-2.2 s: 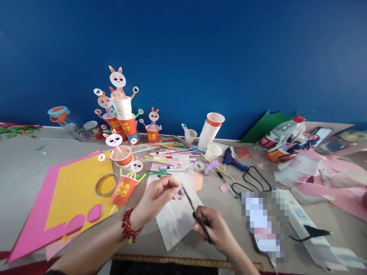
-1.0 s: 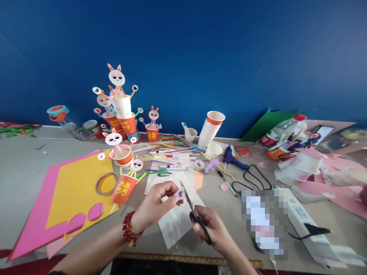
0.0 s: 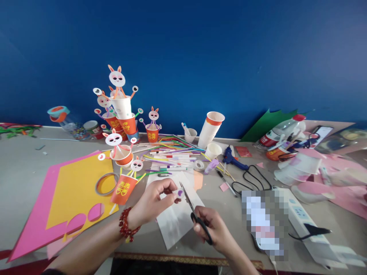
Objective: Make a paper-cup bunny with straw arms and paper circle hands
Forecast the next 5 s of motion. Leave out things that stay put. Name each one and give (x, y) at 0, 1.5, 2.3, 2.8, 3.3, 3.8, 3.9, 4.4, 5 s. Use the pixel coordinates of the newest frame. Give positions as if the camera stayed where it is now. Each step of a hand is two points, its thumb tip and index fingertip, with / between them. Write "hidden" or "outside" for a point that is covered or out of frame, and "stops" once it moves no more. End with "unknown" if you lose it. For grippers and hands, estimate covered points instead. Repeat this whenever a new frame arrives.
black-handled scissors: (195, 212) (196, 214) (195, 214) (196, 214) (203, 194) (205, 193) (206, 193) (192, 207) (190, 211)
small paper circle with purple heart: (179, 192) (178, 191) (179, 193) (179, 192) (184, 205) (186, 201) (186, 199) (180, 191) (181, 194)
left hand: (179, 194)/(178, 199) (175, 190)/(174, 194) (175, 191)/(174, 195) (174, 190)/(174, 194) (179, 202)/(179, 204) (183, 200)/(182, 204) (184, 202)/(183, 206) (178, 193)/(174, 199) (180, 194)/(177, 200)
right hand: (193, 226)/(201, 226) (192, 227)/(204, 226) (193, 229)/(202, 227) (192, 227)/(203, 227) (190, 203)/(193, 200) (190, 198)/(194, 194) (191, 198)/(195, 194) (188, 217)/(191, 218) (188, 224)/(192, 223)

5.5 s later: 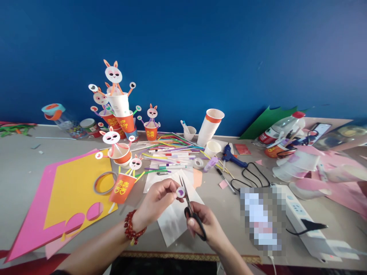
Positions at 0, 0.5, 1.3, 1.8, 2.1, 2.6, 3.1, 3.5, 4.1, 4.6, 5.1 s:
black-handled scissors: (189, 208) (190, 208) (193, 210) (195, 212) stops
right hand: (188, 221)/(192, 221) (188, 221)/(193, 221) (190, 223)/(198, 222) (191, 225)/(200, 222) stops

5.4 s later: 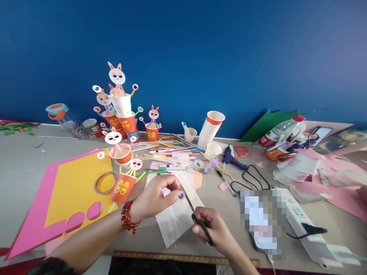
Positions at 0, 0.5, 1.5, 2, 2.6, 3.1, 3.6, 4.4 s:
black-handled scissors: (195, 213) (195, 214) (202, 199) (204, 197) (199, 195) (192, 179) stops
small paper circle with purple heart: (181, 196) (181, 195) hidden hidden hidden hidden (161, 191) hidden
left hand: (176, 192)/(177, 196) (177, 192)/(177, 196) (160, 185)/(160, 189) (161, 190)/(160, 193) (161, 190)/(160, 194) (161, 188)/(160, 192) (160, 187)/(159, 191) (162, 189)/(163, 192)
right hand: (191, 228)/(202, 227) (192, 228)/(202, 226) (207, 206)/(209, 201) (210, 203)/(213, 198) (206, 201)/(205, 197) (179, 197)/(173, 194) (180, 192)/(175, 192) (183, 192)/(178, 193)

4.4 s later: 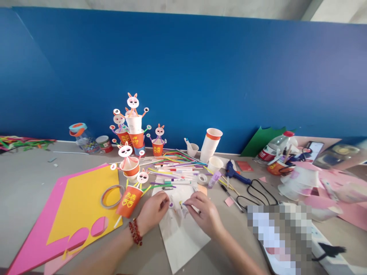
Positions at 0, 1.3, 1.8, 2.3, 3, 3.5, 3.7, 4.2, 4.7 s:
orange paper-cup bunny with bare straw arms: (130, 201) (130, 201) (130, 201) (130, 201) (130, 201) (130, 201) (130, 201) (132, 197) (125, 209)
left hand: (168, 202)/(169, 206) (184, 208)/(185, 211) (186, 208)/(189, 201) (187, 209)/(190, 203) (188, 208)/(191, 205) (185, 206)/(188, 207) (187, 211)/(187, 216) (139, 197)/(129, 183) (128, 210)/(120, 192)
right hand: (189, 204)/(184, 206) (190, 207)/(192, 212) (193, 204)/(195, 209) (192, 204)/(195, 210) (198, 201)/(199, 206) (202, 197)/(203, 203) (205, 194)/(206, 201) (200, 197)/(203, 205) (199, 198)/(201, 205)

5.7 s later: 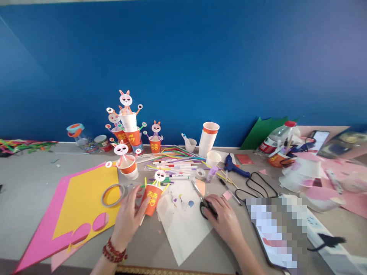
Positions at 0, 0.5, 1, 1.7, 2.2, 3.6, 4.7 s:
black-handled scissors: (203, 201) (203, 202) (193, 185) stops
large roll of double-sided tape: (113, 196) (113, 191) (179, 209) (187, 197) (191, 203) (191, 206) (178, 190)
left hand: (144, 199)/(139, 185) (123, 201)/(122, 197) (179, 214)/(183, 211) (181, 202)/(184, 211) (185, 210)/(185, 219) (188, 217)/(189, 220) (181, 204)/(187, 198)
right hand: (207, 207)/(204, 201) (209, 204)/(206, 200) (192, 209)/(186, 202) (191, 191)/(188, 198) (193, 195)/(189, 196) (195, 193)/(186, 198) (189, 202)/(189, 203)

